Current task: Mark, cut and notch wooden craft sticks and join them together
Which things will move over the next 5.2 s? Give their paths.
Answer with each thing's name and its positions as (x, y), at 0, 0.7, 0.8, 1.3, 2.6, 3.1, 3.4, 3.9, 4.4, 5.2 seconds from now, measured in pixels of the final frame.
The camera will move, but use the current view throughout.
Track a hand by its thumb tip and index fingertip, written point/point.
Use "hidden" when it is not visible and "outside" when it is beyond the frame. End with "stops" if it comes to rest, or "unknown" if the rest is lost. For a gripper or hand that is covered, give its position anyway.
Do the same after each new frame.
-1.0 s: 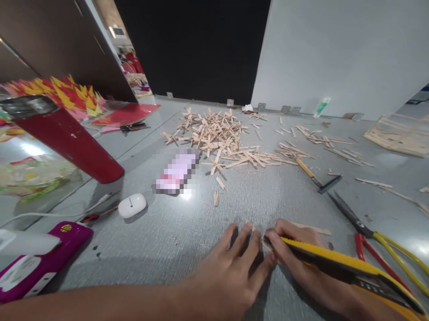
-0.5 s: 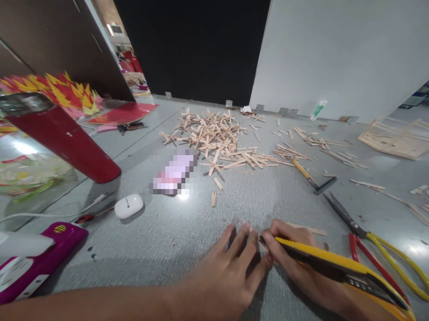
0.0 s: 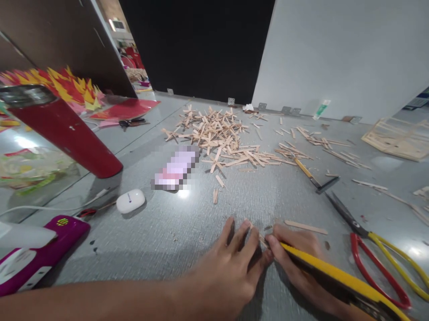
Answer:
yellow and black utility knife: (333, 280) (342, 267) (340, 267) (337, 271) (346, 271) (340, 267) (338, 279) (349, 271) (338, 276) (332, 262)
left hand: (256, 278)/(272, 244) (256, 278)/(272, 245) (256, 278)/(272, 244) (258, 280)/(272, 245) (255, 280)/(271, 246) (254, 283)/(271, 249) (256, 280)/(269, 246) (255, 280)/(272, 248) (256, 281)/(272, 248) (247, 275)/(270, 247)
right hand: (269, 238)/(280, 259) (265, 230)/(277, 252) (265, 231)/(276, 252) (267, 232)/(278, 253) (267, 231)/(280, 255) (264, 231)/(273, 250) (265, 236)/(278, 255) (269, 230)/(282, 255) (264, 234)/(275, 254) (268, 230)/(281, 251)

